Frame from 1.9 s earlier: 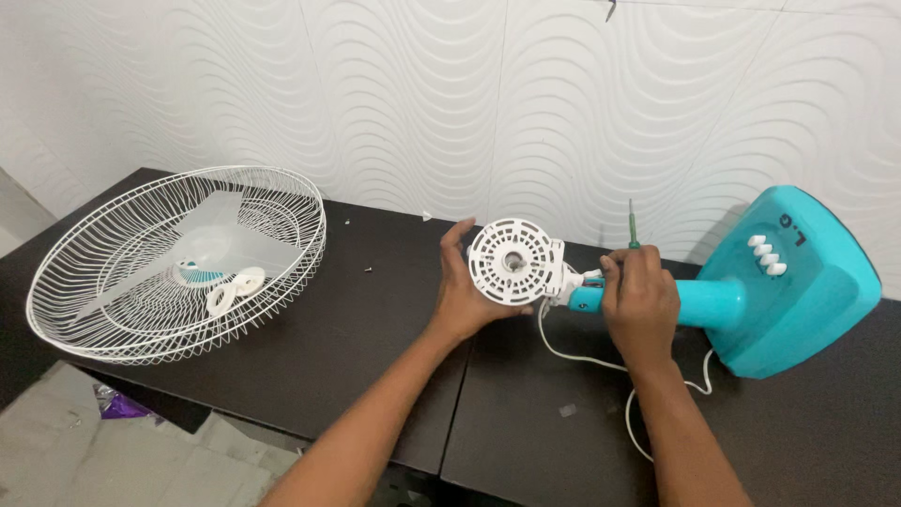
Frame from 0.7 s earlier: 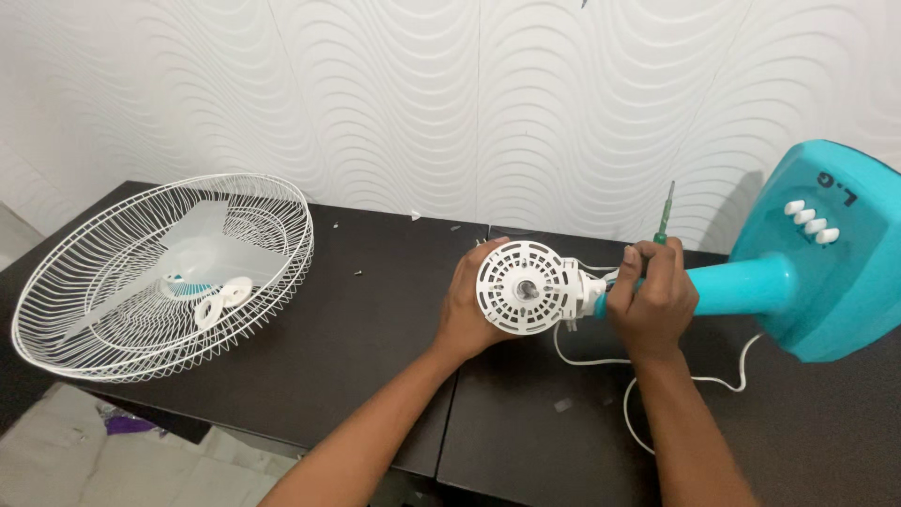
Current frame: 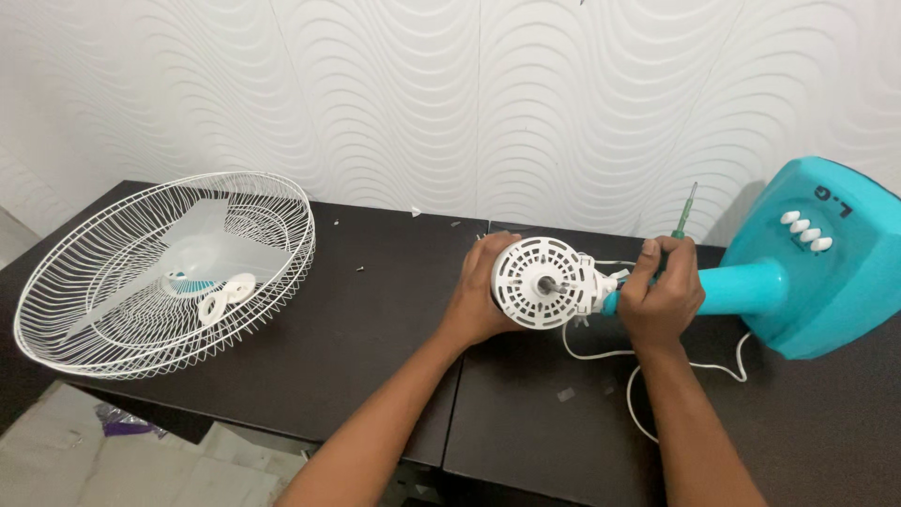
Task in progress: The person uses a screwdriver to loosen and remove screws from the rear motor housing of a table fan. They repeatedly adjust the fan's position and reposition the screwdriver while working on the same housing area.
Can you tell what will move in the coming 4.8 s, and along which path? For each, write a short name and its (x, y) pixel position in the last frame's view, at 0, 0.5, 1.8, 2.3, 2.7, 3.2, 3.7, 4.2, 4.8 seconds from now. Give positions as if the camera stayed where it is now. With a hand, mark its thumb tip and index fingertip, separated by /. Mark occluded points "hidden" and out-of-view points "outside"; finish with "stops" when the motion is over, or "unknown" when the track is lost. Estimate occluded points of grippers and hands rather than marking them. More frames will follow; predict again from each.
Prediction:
teal table fan body with white motor housing: (711, 290) (711, 288) (690, 284) (699, 289) (698, 282) stops
green screwdriver: (680, 228) (686, 228) (607, 352) (630, 352) (644, 313) (609, 268) (595, 264) (579, 258) (603, 274)
right hand: (653, 242)/(654, 252) (660, 240)/(658, 246) (615, 384)/(614, 379) (612, 384)/(614, 366) (614, 339)/(617, 327) (579, 293)/(583, 278) (567, 290)/(572, 270) (558, 287)/(559, 270) (580, 301)/(582, 284)

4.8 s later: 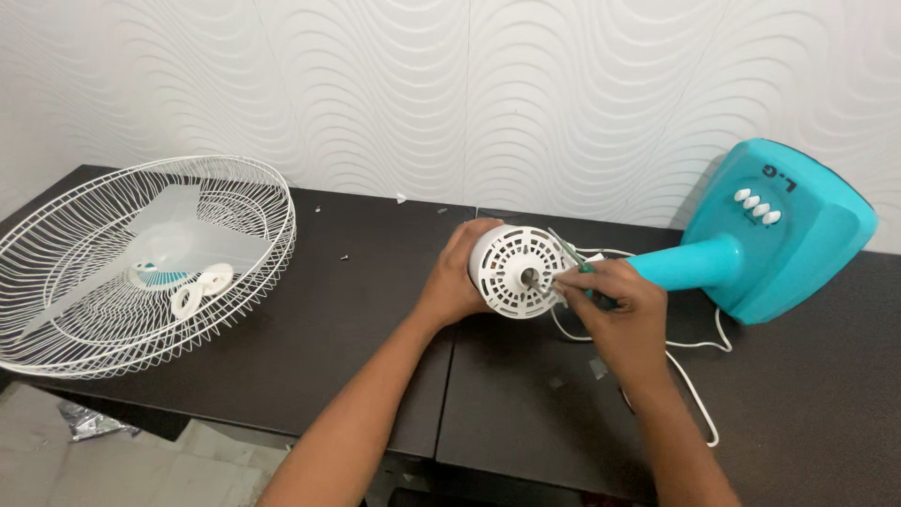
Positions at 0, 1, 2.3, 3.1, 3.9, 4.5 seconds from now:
green screwdriver: (581, 265) (565, 265) (586, 259) (598, 327) (607, 321) (574, 244)
right hand: (559, 292)/(561, 275) (541, 282)/(548, 270) (563, 286)/(568, 281) (589, 359)/(593, 347) (581, 344)/(579, 334) (549, 278)/(553, 264)

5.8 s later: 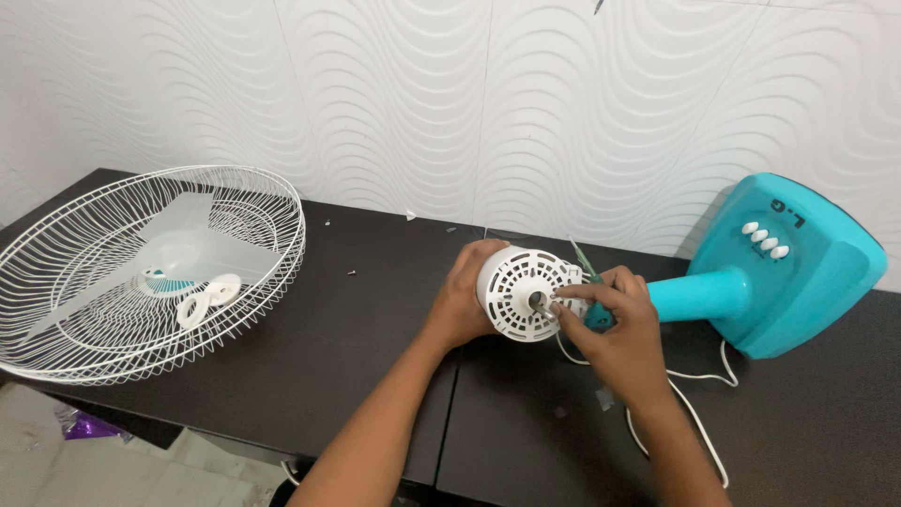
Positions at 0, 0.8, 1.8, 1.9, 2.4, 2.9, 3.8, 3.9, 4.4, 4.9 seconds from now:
teal table fan body with white motor housing: (681, 299) (687, 297) (707, 314) (709, 313) (710, 314) (711, 315) (713, 319) (703, 312) (715, 314) (713, 315)
green screwdriver: (591, 273) (620, 251) (615, 271) stops
left hand: (522, 315)/(506, 247) (521, 318)/(506, 245) (516, 325)/(507, 243) (512, 329)/(507, 245) (510, 331)/(506, 246) (515, 330)/(501, 248) (552, 358)/(517, 215) (560, 364)/(581, 228) (552, 328)/(603, 239) (566, 338)/(584, 314)
right hand: (557, 311)/(562, 291) (569, 333)/(586, 263) (575, 321)/(604, 286) (573, 319)/(606, 286) (573, 315)/(608, 286) (574, 314)/(609, 286) (573, 323)/(602, 290) (579, 321)/(602, 288) (573, 314)/(607, 281) (578, 302)/(608, 277)

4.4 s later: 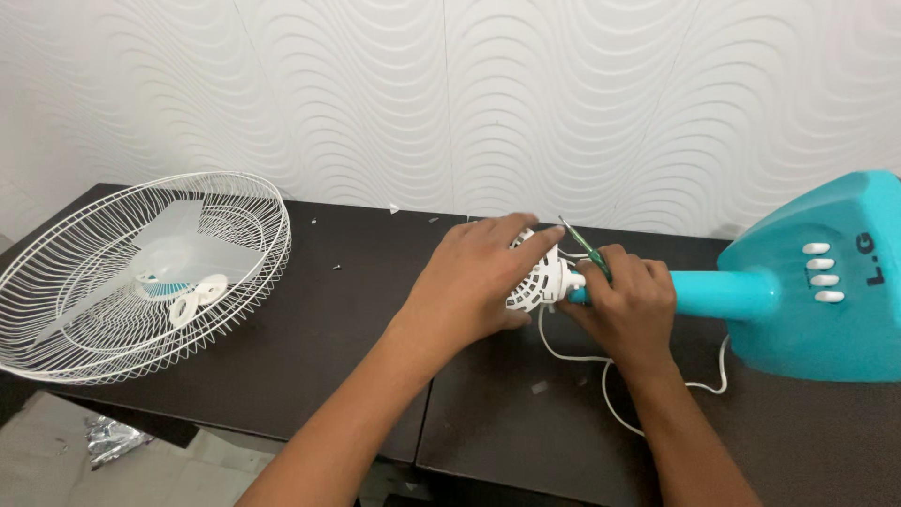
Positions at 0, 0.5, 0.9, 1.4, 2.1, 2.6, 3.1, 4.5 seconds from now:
teal table fan body with white motor housing: (687, 293) (684, 295) (677, 298) (680, 297) (678, 298) (676, 298) stops
green screwdriver: (593, 253) (590, 255) (584, 256) (587, 256) (584, 258) (581, 261) stops
left hand: (523, 315)/(564, 225) (535, 325)/(550, 300) (526, 296)/(548, 264) (525, 297)/(552, 268) (526, 301)/(543, 267) (529, 313)/(535, 274) (523, 349)/(435, 244) (534, 349)/(500, 288)

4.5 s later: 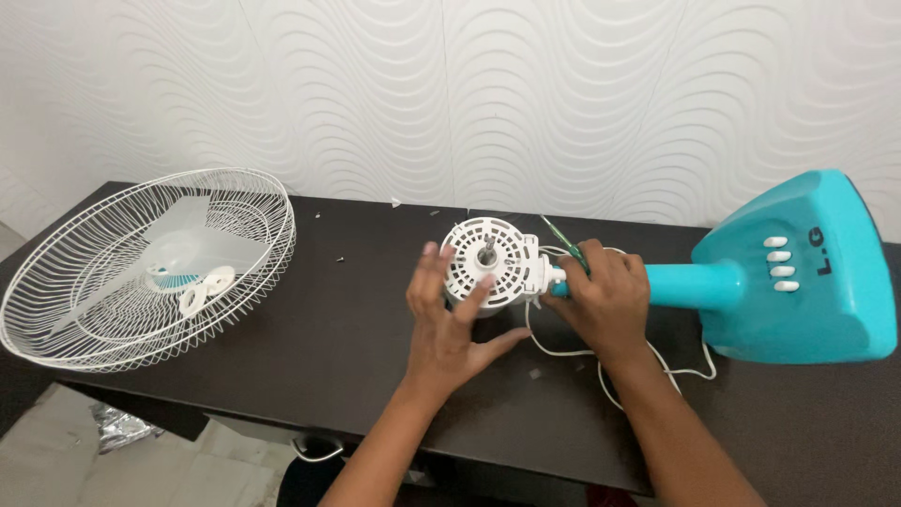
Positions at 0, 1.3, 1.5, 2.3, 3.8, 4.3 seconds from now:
teal table fan body with white motor housing: (662, 284) (663, 282) (662, 283) (658, 273) (652, 279) (664, 265)
green screwdriver: (572, 249) (574, 249) (576, 248) (570, 223) (595, 229) (611, 223)
left hand: (530, 334)/(493, 273) (501, 307)/(445, 232) stops
right hand: (544, 297)/(564, 260) (531, 285)/(564, 257) (530, 286)/(565, 259) (535, 275)/(540, 239) (567, 249)/(575, 250) (579, 243)/(591, 242)

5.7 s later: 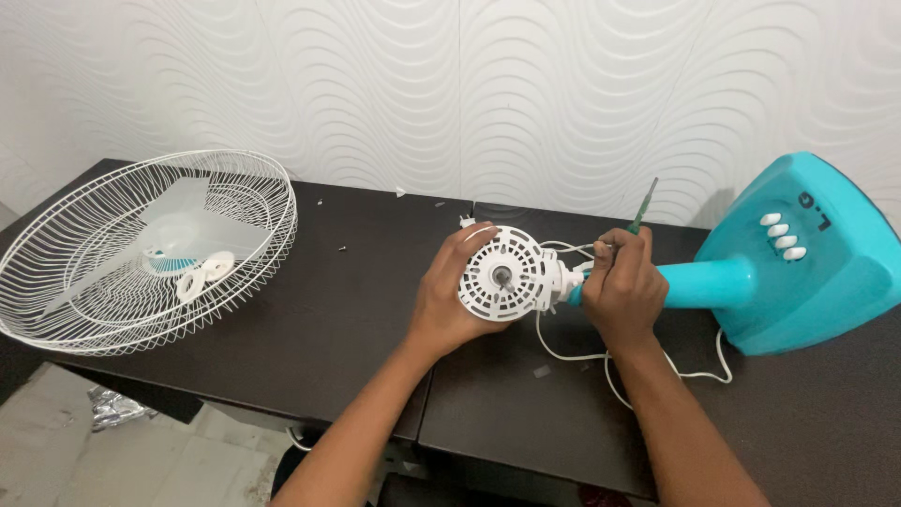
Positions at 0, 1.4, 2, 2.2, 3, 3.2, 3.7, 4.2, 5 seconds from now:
teal table fan body with white motor housing: (679, 284) (685, 294) (673, 300) (675, 300) (673, 317) (670, 320) (672, 304) stops
green screwdriver: (636, 223) (624, 221) (634, 208) (636, 224) (526, 298) (526, 296) (570, 287) (565, 308) (502, 346)
left hand: (517, 315)/(494, 231) (517, 319)/(473, 234) (518, 348)/(486, 269) (519, 322)/(498, 339) (502, 320)/(503, 342) (502, 322)/(500, 346) (500, 314)/(484, 334) (521, 286)/(527, 213) (492, 329)/(491, 253)
right hand: (601, 237)/(611, 243) (594, 248)/(605, 250) (602, 221)/(609, 226) (614, 216)/(616, 220) (512, 334)/(510, 325) (515, 332)/(509, 323) (538, 322)/(546, 316) (532, 307)/(536, 299) (476, 359)/(479, 347)

